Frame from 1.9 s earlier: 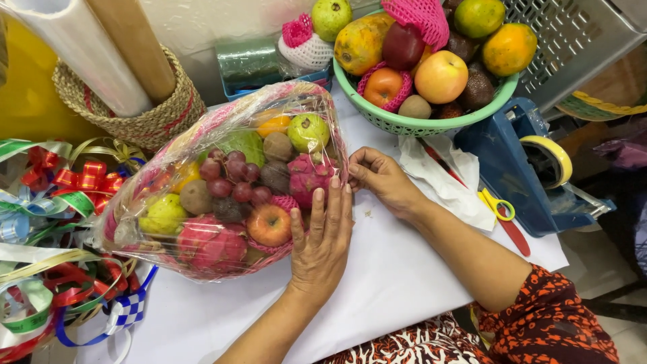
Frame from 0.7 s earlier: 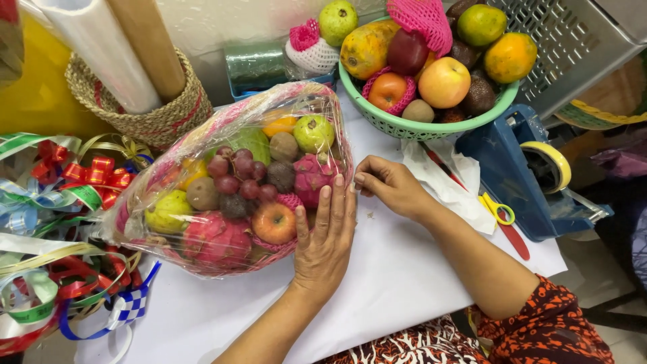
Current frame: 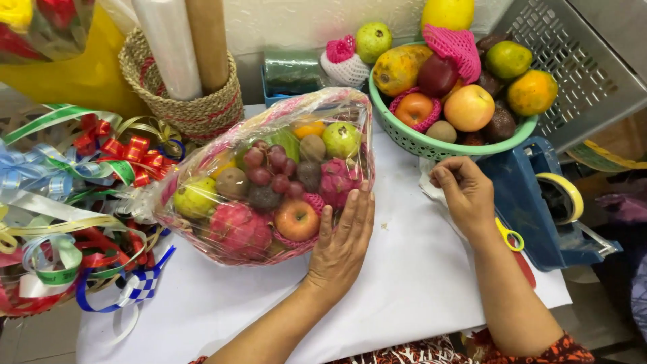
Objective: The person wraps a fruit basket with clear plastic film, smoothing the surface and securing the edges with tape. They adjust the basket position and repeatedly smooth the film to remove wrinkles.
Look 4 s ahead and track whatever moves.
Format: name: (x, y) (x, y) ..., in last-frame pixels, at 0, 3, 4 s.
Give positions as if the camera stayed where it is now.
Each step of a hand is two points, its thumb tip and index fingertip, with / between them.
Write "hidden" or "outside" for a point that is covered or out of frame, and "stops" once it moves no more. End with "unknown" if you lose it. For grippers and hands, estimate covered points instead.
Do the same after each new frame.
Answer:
right hand: (440, 169)/(436, 171) (617, 253)/(613, 267) (631, 277)/(631, 261)

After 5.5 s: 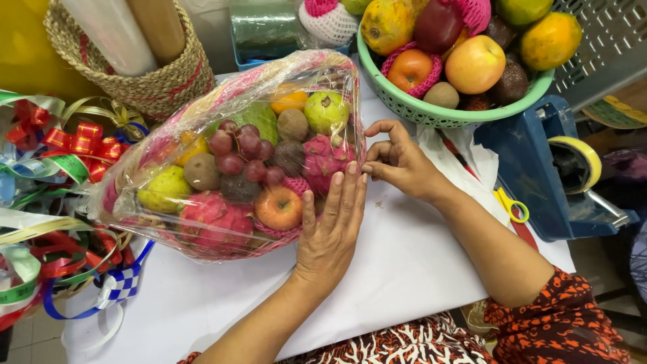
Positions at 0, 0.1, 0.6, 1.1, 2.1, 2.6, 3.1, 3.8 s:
right hand: (363, 168)/(365, 134) (363, 168)/(366, 134) (361, 167)/(367, 150) (361, 166)/(359, 166) (370, 150)/(359, 166) (358, 161)/(356, 165) (358, 161)/(356, 165) (364, 159)/(357, 165)

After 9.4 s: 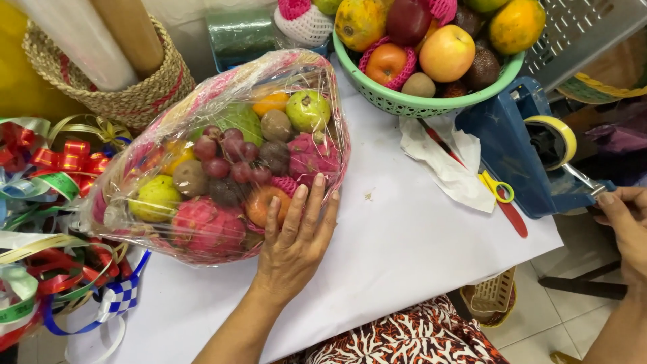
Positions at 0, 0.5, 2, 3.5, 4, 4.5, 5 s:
right hand: (603, 195)/(606, 195) (603, 194)/(607, 195) (354, 179)/(357, 154) (343, 174)/(350, 151) (343, 174)/(360, 163) (341, 175)/(349, 181) (352, 176)/(342, 178)

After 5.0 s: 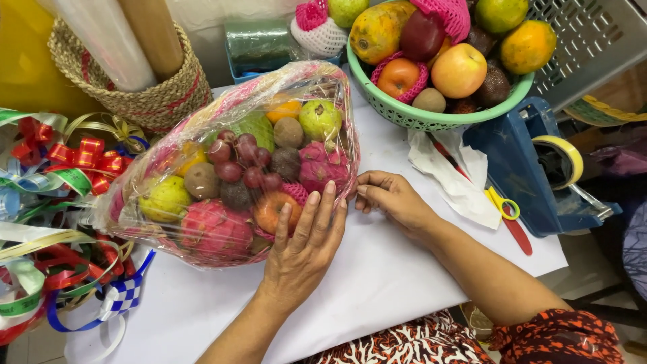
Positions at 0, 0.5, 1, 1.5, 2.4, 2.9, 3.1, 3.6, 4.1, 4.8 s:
plastic-wrapped fruit basket: (237, 167) (237, 167) (237, 167) (237, 167) (237, 167) (237, 167) (237, 167) (237, 167) (239, 173) (257, 166)
left hand: (328, 227)/(344, 201) (328, 225)/(345, 201) (327, 227)/(345, 201) (327, 228)/(343, 202) (332, 226)/(346, 202) (333, 235)/(347, 205) (348, 246)/(358, 222) (180, 303)/(125, 280) (148, 283)/(164, 231) (134, 256)/(175, 208)
right hand: (359, 189)/(349, 191) (355, 193)/(349, 199) (357, 188)/(358, 184) (351, 181)/(355, 180) (353, 181)/(360, 186) (355, 182)/(359, 184) (358, 183)/(354, 180) (383, 144)/(367, 139) (381, 128)/(332, 113) (406, 140)/(352, 132)

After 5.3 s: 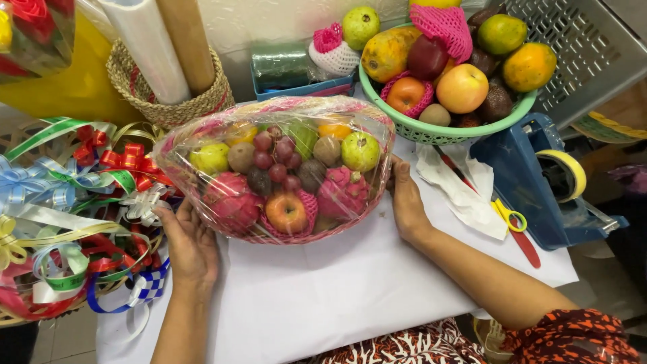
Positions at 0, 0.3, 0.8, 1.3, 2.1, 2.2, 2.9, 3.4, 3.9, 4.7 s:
pile of colorful ribbon bows: (77, 214) (77, 214) (83, 207) (68, 214) (55, 213) (57, 206) (63, 206) (72, 211) stops
left hand: (153, 208)/(196, 183) (155, 190)/(199, 176) (169, 198)/(171, 191) (171, 197)/(170, 198) (91, 150)/(98, 167) (80, 152)/(87, 164) (128, 145)/(131, 122) (138, 178)/(130, 162) (151, 205)/(105, 149) (315, 244)/(306, 231)
right hand: (405, 156)/(375, 146) (406, 161)/(377, 149) (413, 159)/(382, 146) (413, 155)/(385, 144) (413, 156)/(388, 145) stops

